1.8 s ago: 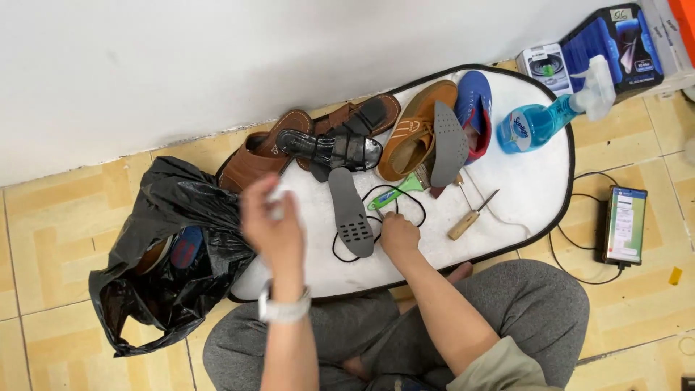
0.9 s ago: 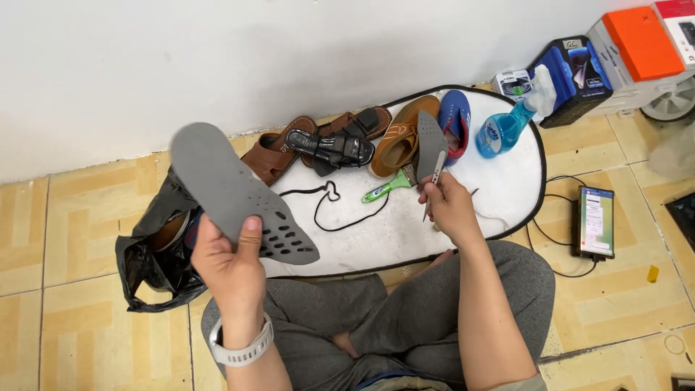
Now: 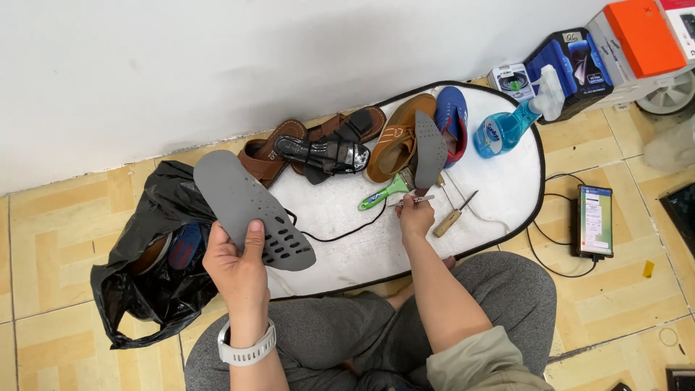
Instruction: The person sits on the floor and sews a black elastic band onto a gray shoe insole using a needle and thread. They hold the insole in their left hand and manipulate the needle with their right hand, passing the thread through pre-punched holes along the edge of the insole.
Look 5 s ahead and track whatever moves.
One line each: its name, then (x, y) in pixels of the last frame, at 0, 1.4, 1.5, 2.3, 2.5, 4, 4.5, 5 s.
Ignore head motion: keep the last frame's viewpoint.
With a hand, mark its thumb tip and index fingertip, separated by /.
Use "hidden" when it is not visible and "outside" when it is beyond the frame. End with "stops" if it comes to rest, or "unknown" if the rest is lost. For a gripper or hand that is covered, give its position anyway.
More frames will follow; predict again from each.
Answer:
gray insole with black stitches: (250, 211) (253, 213) (255, 213) (266, 209) (285, 210) (308, 219) (313, 221) (315, 222)
metal tweezers: (414, 201) (406, 197) (406, 197) (425, 183) (428, 174) (387, 205) (386, 212) (383, 219)
black shoelace: (337, 237) (334, 236) (334, 236) (347, 217) (352, 208) (343, 228) stops
left hand: (257, 225)/(248, 215) (260, 226)/(255, 216) (261, 226)/(255, 214) (268, 217)/(266, 205) (286, 214)/(287, 198) (306, 215)/(311, 194) (320, 221)/(320, 199) (324, 221)/(323, 199)
right hand: (408, 198)/(407, 201) (405, 191)/(405, 196) (404, 191)/(404, 196) (423, 178)/(419, 177) (425, 169)/(422, 169) (372, 208)/(365, 204) (367, 216)/(362, 212) (361, 223)/(357, 221)

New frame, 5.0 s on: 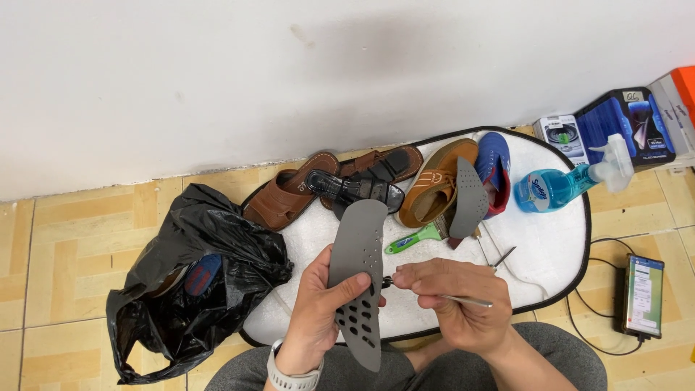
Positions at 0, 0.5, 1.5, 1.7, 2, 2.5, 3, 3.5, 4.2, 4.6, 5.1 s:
gray insole with black stitches: (357, 278) (358, 278) (366, 283) (343, 281) (296, 256) (295, 243) (293, 243) (269, 247) (357, 292) (368, 288) (369, 283)
metal tweezers: (443, 294) (446, 298) (450, 293) (438, 259) (414, 232) (371, 289) (367, 286) (459, 303) (467, 290) (447, 267) (445, 264)
black shoelace: (386, 282) (385, 280) (394, 284) (381, 274) (371, 266) (359, 250) (355, 251) (348, 291) (382, 284) (394, 314) (399, 292)
left hand: (367, 278)/(364, 249) (368, 280)/(364, 250) (375, 285)/(371, 254) (348, 279)/(352, 242) (304, 265)/(298, 237) (301, 241)/(291, 224) (298, 240)/(289, 225) (274, 249)/(262, 230) (357, 289)/(374, 250) (369, 284)/(384, 245) (376, 280)/(387, 245)
right hand: (418, 296)/(413, 292) (422, 298)/(418, 295) (432, 291)/(425, 285) (431, 260)/(425, 254) (408, 242)/(405, 241) (366, 296)/(362, 289) (370, 287)/(366, 284) (460, 304)/(461, 298) (455, 296)/(457, 286) (439, 271)/(439, 260) (438, 266)/(437, 257)

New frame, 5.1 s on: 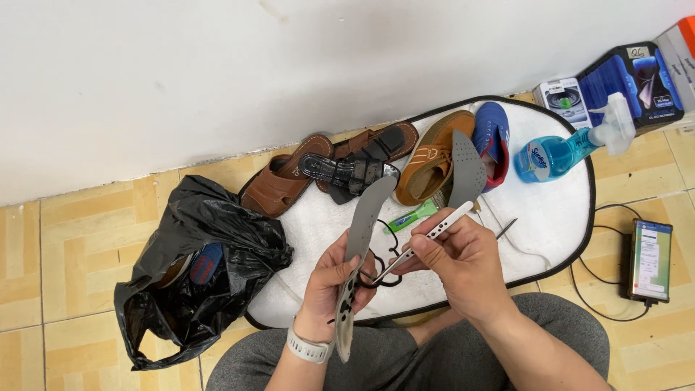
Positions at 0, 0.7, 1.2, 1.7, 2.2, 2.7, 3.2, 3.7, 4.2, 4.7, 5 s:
gray insole with black stitches: (353, 264) (344, 257) (336, 267) (344, 282) (343, 292) (372, 263) (354, 272) (357, 282) (351, 323) (350, 305) (351, 295)
metal tweezers: (426, 241) (442, 242) (443, 279) (447, 269) (452, 291) (438, 255) (413, 273) (437, 289) (485, 389) (437, 355) (444, 329)
black shoelace: (382, 272) (381, 262) (374, 283) (367, 303) (370, 294) (397, 286) (373, 290) (377, 305) (359, 361) (357, 335) (357, 320)
left hand: (359, 261)/(371, 226) (352, 263)/(346, 239) (342, 275)/(334, 258) (345, 276)/(366, 245) (350, 285)/(376, 247) (355, 297)/(355, 261) (357, 274)/(343, 251) (364, 282)/(349, 262) (355, 321)/(343, 280) (356, 304)/(350, 286) (356, 293)/(348, 273)
right hand: (418, 244)/(418, 235) (434, 252)/(430, 238) (435, 289)/(439, 277) (446, 274)/(448, 262) (439, 298)/(441, 294) (422, 272)/(421, 265) (397, 286)/(393, 282) (421, 308)/(422, 301) outside (396, 345)/(396, 343) (418, 327)/(409, 321)

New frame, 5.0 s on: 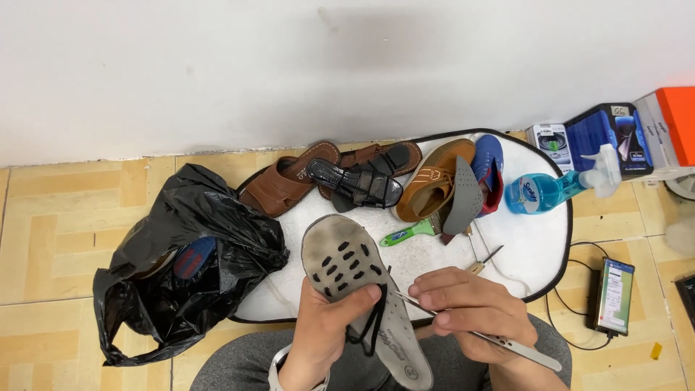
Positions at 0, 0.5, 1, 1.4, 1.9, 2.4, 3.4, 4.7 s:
metal tweezers: (474, 329) (457, 331) (450, 334) (456, 331) (455, 333) (446, 335) (447, 333) (454, 332)
left hand: (374, 294)/(367, 274) (373, 294)/(370, 275) (373, 294)/(369, 275) (376, 296)/(364, 266) (372, 295)/(361, 267) (374, 296)/(362, 268) (374, 297)/(361, 264) (371, 292)/(359, 261)
right hand: (448, 326)/(439, 321) (426, 318)/(415, 318) (416, 325)/(417, 322) (417, 320)/(422, 316) (425, 324)/(422, 319) (419, 327)/(414, 326) (416, 326)/(418, 326) (418, 320)/(423, 312)

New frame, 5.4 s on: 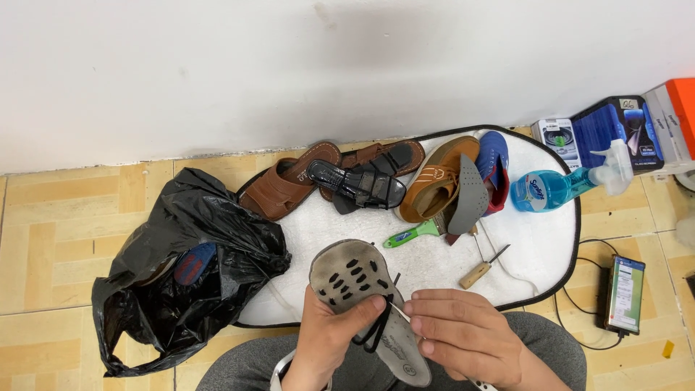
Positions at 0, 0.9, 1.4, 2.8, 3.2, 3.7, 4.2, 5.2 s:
metal tweezers: (447, 352) (460, 351) (452, 350) (473, 354) (452, 353) (461, 351) (465, 353) (453, 353)
right hand: (428, 353)/(418, 343) (423, 340)/(425, 337) (421, 340)/(422, 338) (433, 335)/(433, 332) (420, 345)/(420, 340) (420, 341)/(426, 336) (419, 338)/(427, 330) (421, 343)/(421, 340)

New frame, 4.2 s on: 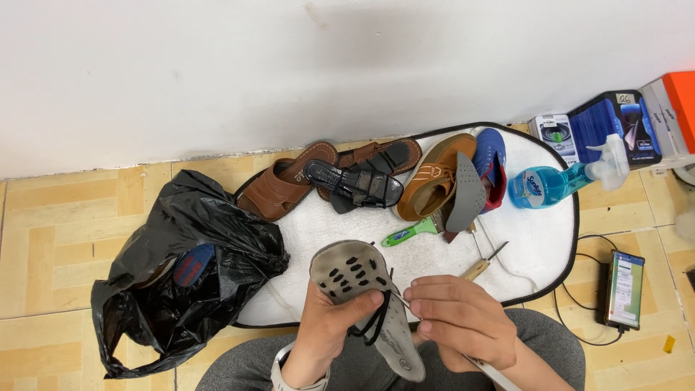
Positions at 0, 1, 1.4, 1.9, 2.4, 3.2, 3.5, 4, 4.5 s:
metal tweezers: (457, 346) (445, 347) (450, 346) (453, 345) (442, 348) (455, 346) (444, 348) (455, 347) (450, 347)

